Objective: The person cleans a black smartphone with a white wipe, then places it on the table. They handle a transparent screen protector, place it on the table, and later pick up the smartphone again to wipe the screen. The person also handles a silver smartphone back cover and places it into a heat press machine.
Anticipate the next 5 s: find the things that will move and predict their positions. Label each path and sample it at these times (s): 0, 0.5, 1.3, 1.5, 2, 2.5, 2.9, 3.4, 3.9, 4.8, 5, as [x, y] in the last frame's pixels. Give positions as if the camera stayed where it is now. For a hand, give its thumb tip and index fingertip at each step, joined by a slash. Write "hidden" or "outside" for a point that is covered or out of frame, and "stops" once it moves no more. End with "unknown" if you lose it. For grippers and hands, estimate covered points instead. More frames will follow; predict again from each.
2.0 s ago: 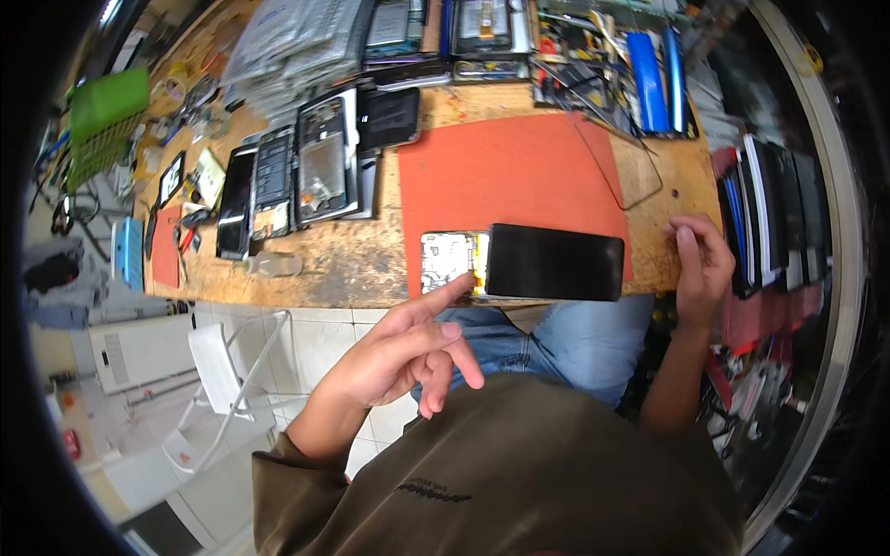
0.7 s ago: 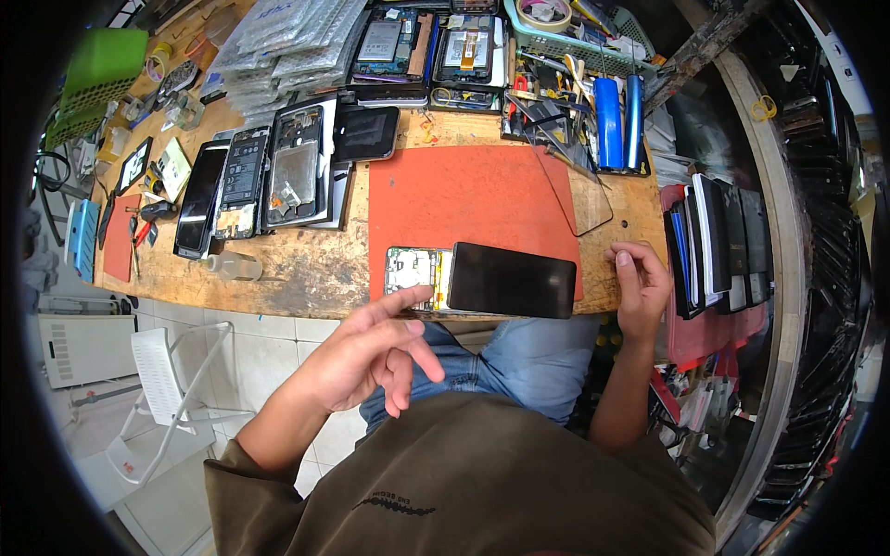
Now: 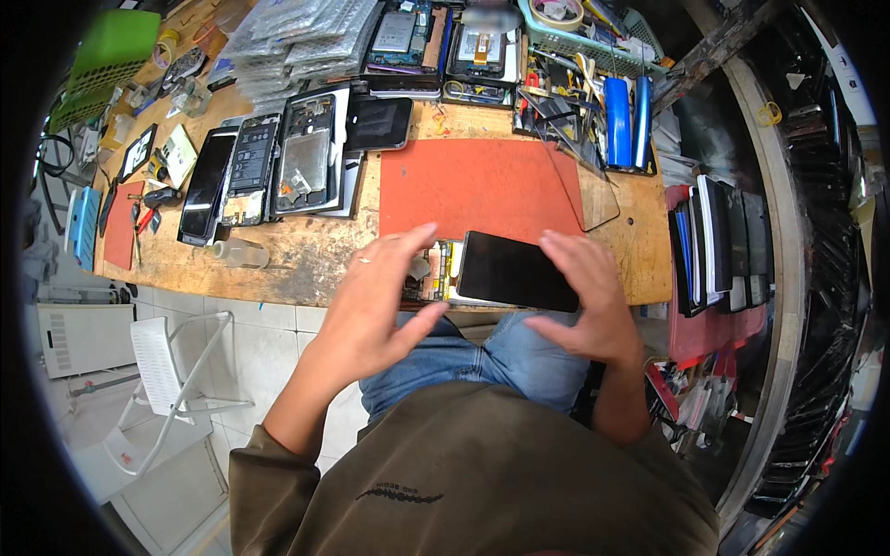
black phone display panel with silver back: [520, 271] [654, 255] [560, 336] [543, 292] [552, 272] [546, 286] [580, 278] [591, 321] [716, 291] [447, 67] [454, 64]
opened phone body with yellow-edged battery: [442, 270] [382, 186] [306, 143] stops
transparent glass screen protector: [583, 188] [583, 188] [583, 188] [583, 188] [583, 188] [583, 188] [583, 188] [583, 188] [594, 198] [430, 81] hidden
left hand: [430, 309]/[424, 227] [382, 237]/[317, 138] [472, 278]/[460, 190] [533, 279]/[510, 212] [536, 276]/[525, 224] [424, 172]/[447, 198] [513, 281]/[515, 271] [538, 244]/[532, 257] [558, 165]/[585, 164] [366, 52]/[395, 26] [378, 64]/[413, 37]
right hand: [540, 308]/[549, 246] [640, 307]/[647, 241] [567, 370]/[543, 304] [560, 322]/[500, 289] [523, 302]/[526, 307] [524, 314]/[521, 310] [557, 312]/[561, 278] [563, 358]/[589, 305] [683, 326]/[661, 282] [450, 139]/[480, 81] [456, 159]/[483, 98]

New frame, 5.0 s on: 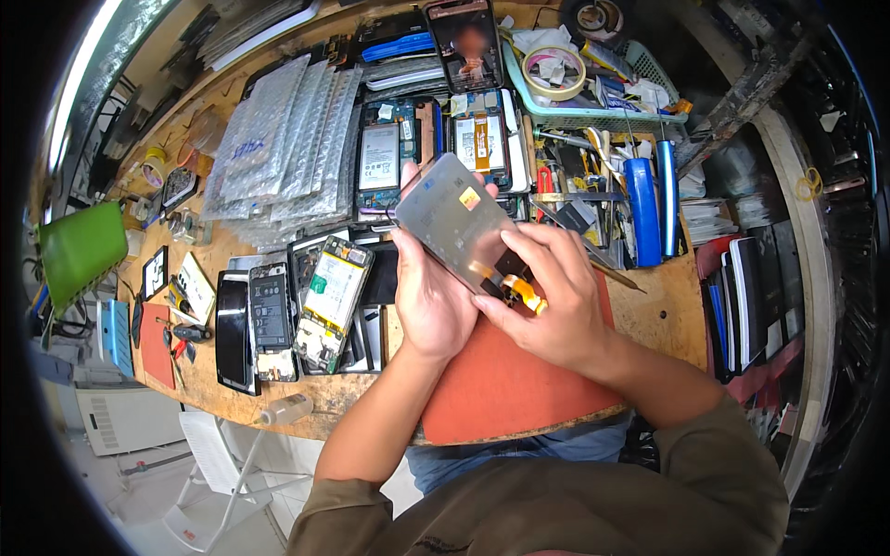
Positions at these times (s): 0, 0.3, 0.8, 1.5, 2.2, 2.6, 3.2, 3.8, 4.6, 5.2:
black phone display panel with silver back: [470, 234] [471, 232] [468, 233] [487, 222] stops
left hand: [383, 225]/[414, 164] [391, 235]/[420, 171] [401, 239]/[423, 172] [437, 238]/[453, 224] [430, 229]/[455, 232] [430, 229]/[453, 233] [429, 229]/[452, 232] [429, 228]/[452, 228] [446, 232]/[458, 224] [446, 232]/[459, 225]
right hand: [487, 297]/[506, 234] [493, 310]/[511, 240] [491, 312]/[506, 244] [517, 282]/[527, 222] stops

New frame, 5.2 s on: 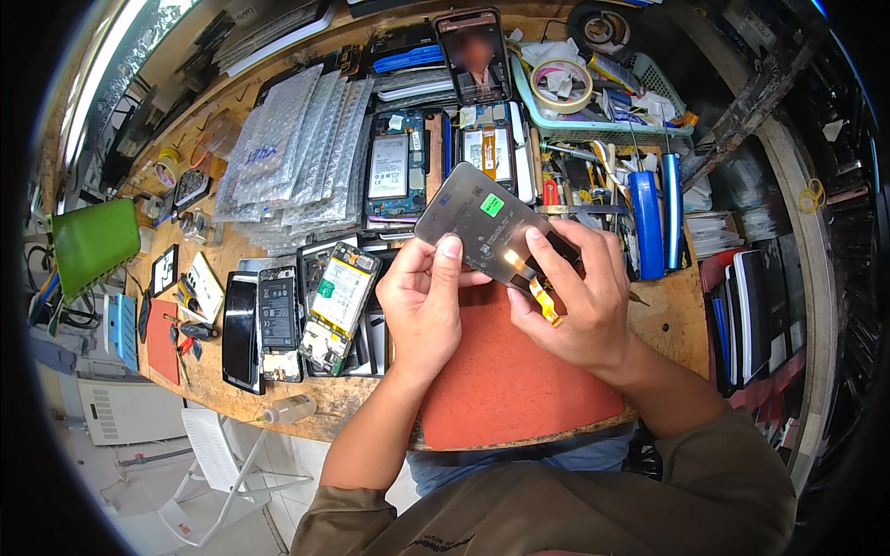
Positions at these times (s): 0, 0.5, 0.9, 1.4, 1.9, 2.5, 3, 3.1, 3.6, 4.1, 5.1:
black phone display panel with silver back: [496, 231] [496, 231] [494, 233] [474, 231] [464, 232] [462, 230] [462, 231] [462, 230] [466, 227] [468, 225] [473, 230]
left hand: [451, 241]/[464, 235] [449, 237]/[464, 242] [450, 240]/[461, 225] [414, 226]/[428, 212] [393, 221]/[407, 212] [393, 221]/[408, 205] [393, 222]/[407, 212] [394, 222]/[408, 212] [398, 223]/[410, 205] [407, 223]/[419, 209] [424, 225]/[432, 209]

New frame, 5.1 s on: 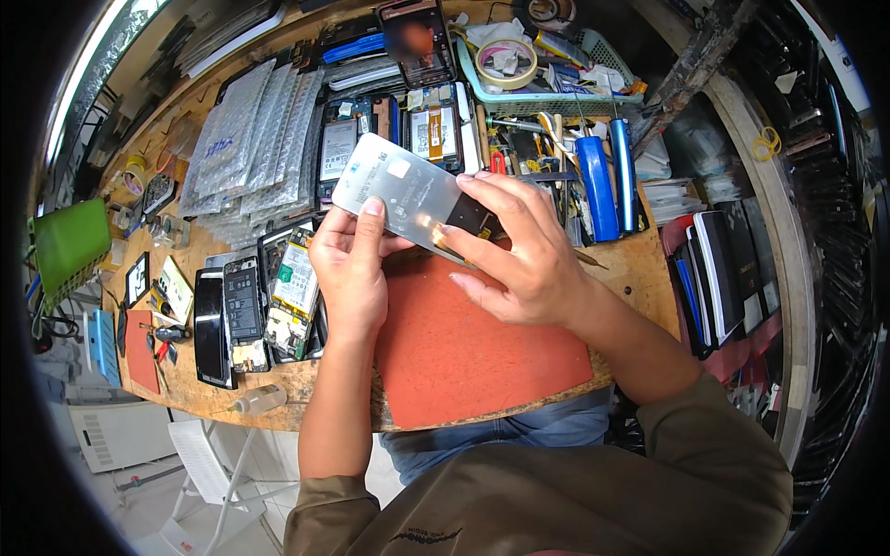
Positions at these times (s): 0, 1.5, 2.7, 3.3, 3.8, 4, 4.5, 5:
black phone display panel with silver back: [420, 203] [471, 199] [472, 201] [482, 207] [629, 312] [566, 353] [457, 458] [197, 422]
transparent glass screen protector: hidden [472, 198] [473, 201] [412, 211] [467, 341] stops
left hand: [373, 202]/[381, 187] [431, 213]/[441, 166] [436, 222]/[446, 178] [419, 226]/[411, 215] [370, 382]/[356, 354] [329, 441]/[316, 417] [446, 467]/[443, 421] [199, 455]/[197, 408]
right hand: [463, 275]/[451, 235] [525, 211]/[454, 185] [532, 240]/[464, 198] [511, 272]/[507, 205] [618, 335]/[616, 282] [588, 396]/[590, 345] [466, 488]/[455, 451] [205, 219]/[213, 208]

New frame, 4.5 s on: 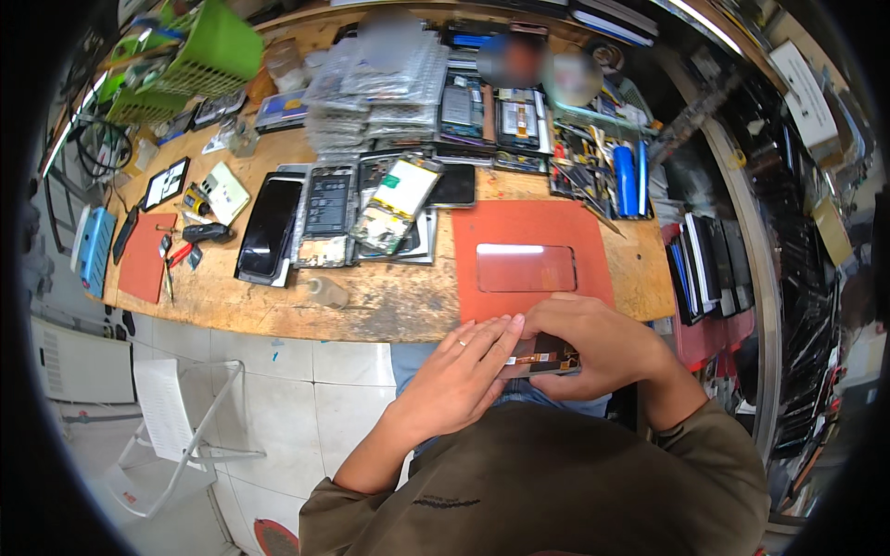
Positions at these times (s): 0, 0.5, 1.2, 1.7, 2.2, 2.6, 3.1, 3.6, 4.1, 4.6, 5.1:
black phone display panel with silver back: [526, 356] [217, 323] [206, 289] [207, 288] [189, 303] [296, 338] [494, 258] [521, 251] [482, 270] [192, 289] [206, 285]
small white wipe: hidden hidden hidden hidden [370, 63] [476, 175] [527, 237] [558, 245] [501, 249] [321, 168] [238, 109]
left hand: [500, 381]/[521, 316] [205, 364]/[223, 308] [201, 316]/[217, 278] [203, 314]/[217, 278] [188, 313]/[187, 288] [313, 411]/[277, 270] [505, 301]/[500, 232] [545, 314]/[533, 224] [512, 346]/[499, 235] [203, 309]/[190, 262] [214, 292]/[192, 276]
right hand: [535, 382]/[530, 342] [368, 100]/[372, 98] [297, 70]/[295, 67] [287, 47]/[281, 43] [368, 39]/[358, 38] [476, 172]/[472, 168] [537, 239]/[525, 227] [567, 243]/[552, 238] [504, 259]/[495, 255] [326, 167]/[328, 165] [238, 105]/[243, 99]

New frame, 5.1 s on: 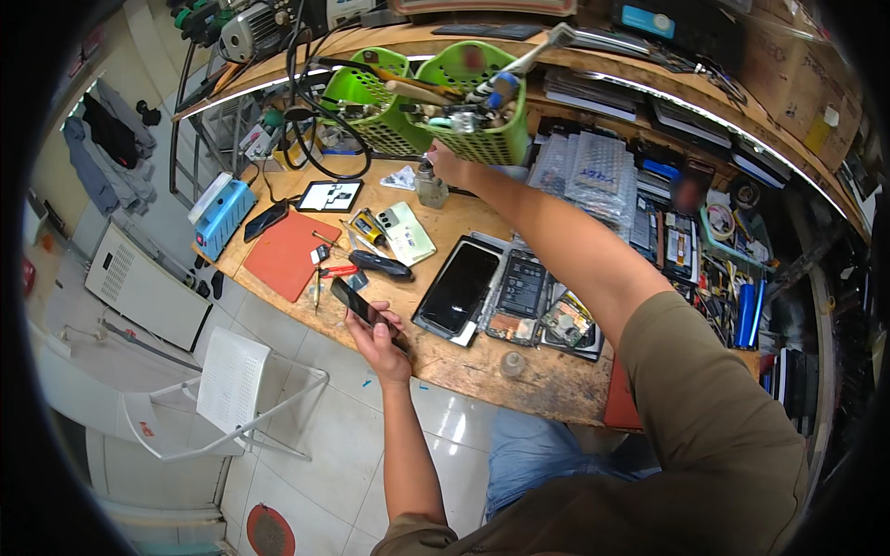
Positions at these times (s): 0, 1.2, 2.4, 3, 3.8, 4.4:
black phone display panel with silver back: [366, 311] [374, 314] [348, 315] [671, 356] [662, 355] [644, 369]
small white wipe: [428, 157] [436, 160] hidden [737, 348] [673, 393] [658, 329]
left hand: [377, 322]/[348, 295] [363, 320]/[365, 297] [327, 326]/[333, 292] [650, 349]/[676, 325] [619, 344]/[666, 328] [594, 350]/[646, 328]
right hand: [430, 153]/[435, 149] [432, 158]/[426, 140] [493, 211]/[493, 208] [733, 353]/[743, 340] [677, 403]/[676, 391] [667, 349]/[667, 341]

